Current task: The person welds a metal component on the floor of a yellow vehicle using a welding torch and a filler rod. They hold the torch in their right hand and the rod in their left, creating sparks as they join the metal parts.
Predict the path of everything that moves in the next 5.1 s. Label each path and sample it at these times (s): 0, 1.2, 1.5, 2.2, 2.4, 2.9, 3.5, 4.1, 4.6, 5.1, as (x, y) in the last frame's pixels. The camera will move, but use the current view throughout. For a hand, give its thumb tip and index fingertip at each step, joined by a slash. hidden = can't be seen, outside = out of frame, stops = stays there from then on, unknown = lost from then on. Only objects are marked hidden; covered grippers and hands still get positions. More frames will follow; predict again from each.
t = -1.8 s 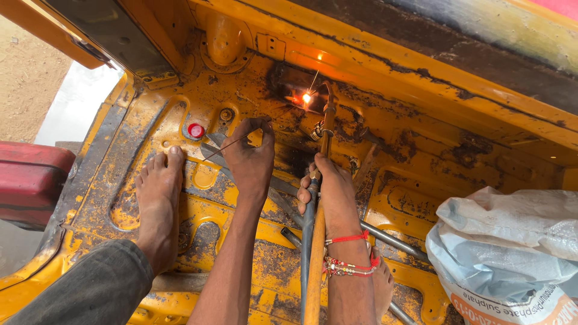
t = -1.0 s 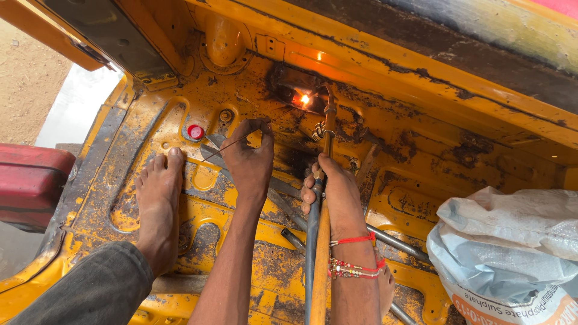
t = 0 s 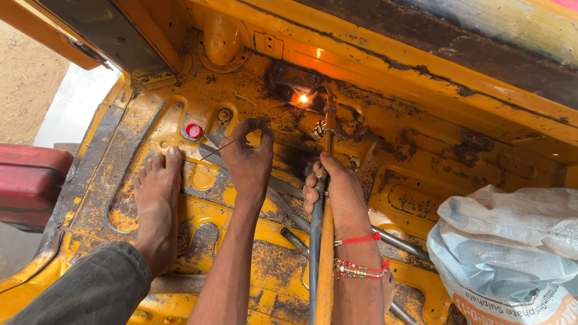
left hand: (265, 127)/(265, 125) (266, 127)/(266, 125) (266, 127)/(266, 125) (266, 127)/(265, 125) (268, 130)/(268, 126) (268, 131)/(268, 128) (270, 131)/(269, 128) stops

